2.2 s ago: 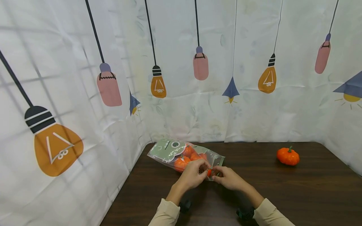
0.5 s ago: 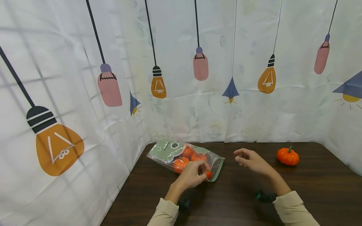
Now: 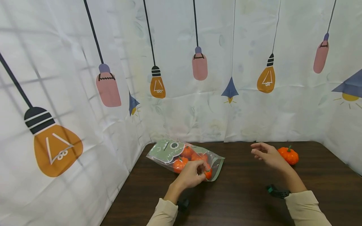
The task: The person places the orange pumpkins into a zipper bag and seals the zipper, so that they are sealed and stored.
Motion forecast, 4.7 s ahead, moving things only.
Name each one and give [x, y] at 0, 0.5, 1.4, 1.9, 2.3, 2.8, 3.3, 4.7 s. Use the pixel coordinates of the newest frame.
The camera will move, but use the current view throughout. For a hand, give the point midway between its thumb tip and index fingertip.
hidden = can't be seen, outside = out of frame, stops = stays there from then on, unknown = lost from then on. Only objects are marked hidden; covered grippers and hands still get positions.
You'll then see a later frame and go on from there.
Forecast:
small orange pumpkin: [288, 156] [288, 156] [288, 156] [288, 156] [286, 156] [287, 155] [286, 156] [277, 157]
right hand: [248, 150] [268, 147] [295, 156] [293, 157] [292, 157] [288, 156] [288, 156] [278, 157]

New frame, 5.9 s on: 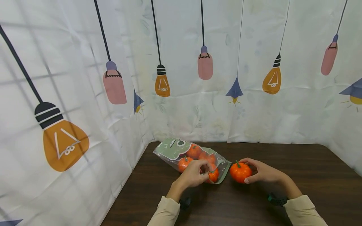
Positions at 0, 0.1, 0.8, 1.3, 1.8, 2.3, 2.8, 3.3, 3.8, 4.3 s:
small orange pumpkin: [240, 172] [238, 173] [229, 175] [223, 176] [219, 176] [217, 176] [216, 176] [215, 176] [212, 174] [209, 171]
right hand: [239, 173] [236, 174] [227, 175] [221, 176] [215, 175] [215, 176] [215, 176] [215, 176] [211, 179] [210, 180]

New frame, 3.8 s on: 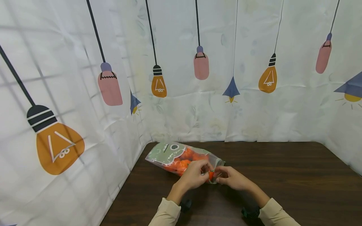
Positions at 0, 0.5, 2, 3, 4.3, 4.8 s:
left hand: [205, 175] [207, 175] [206, 182] [212, 183] stops
right hand: [209, 178] [208, 180] [219, 164] [221, 167] [218, 183] [219, 183]

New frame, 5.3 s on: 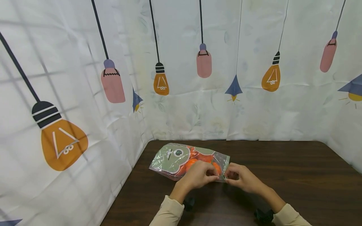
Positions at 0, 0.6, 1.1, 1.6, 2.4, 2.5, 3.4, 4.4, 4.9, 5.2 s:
clear zipper bag with green cartoon print: [191, 161] [192, 162] [195, 162] [198, 162] [204, 161] [204, 161] [209, 158] [211, 157] [212, 158] [211, 160]
small orange pumpkin: [214, 168] [217, 169] [220, 169] [222, 169] [224, 170] [224, 170] [224, 168] [224, 168] [226, 171] [227, 172]
left hand: [213, 181] [214, 180] [213, 180] [212, 180] [212, 181] [212, 181] [204, 174] [203, 173] [210, 179] [216, 186]
right hand: [221, 182] [223, 181] [226, 179] [230, 177] [236, 175] [236, 174] [244, 172] [250, 172] [249, 175] [243, 174]

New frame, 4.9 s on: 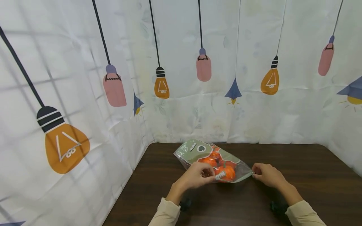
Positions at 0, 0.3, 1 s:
left hand: [210, 181] [216, 189] [220, 190]
right hand: [249, 177] [243, 176] [238, 171]

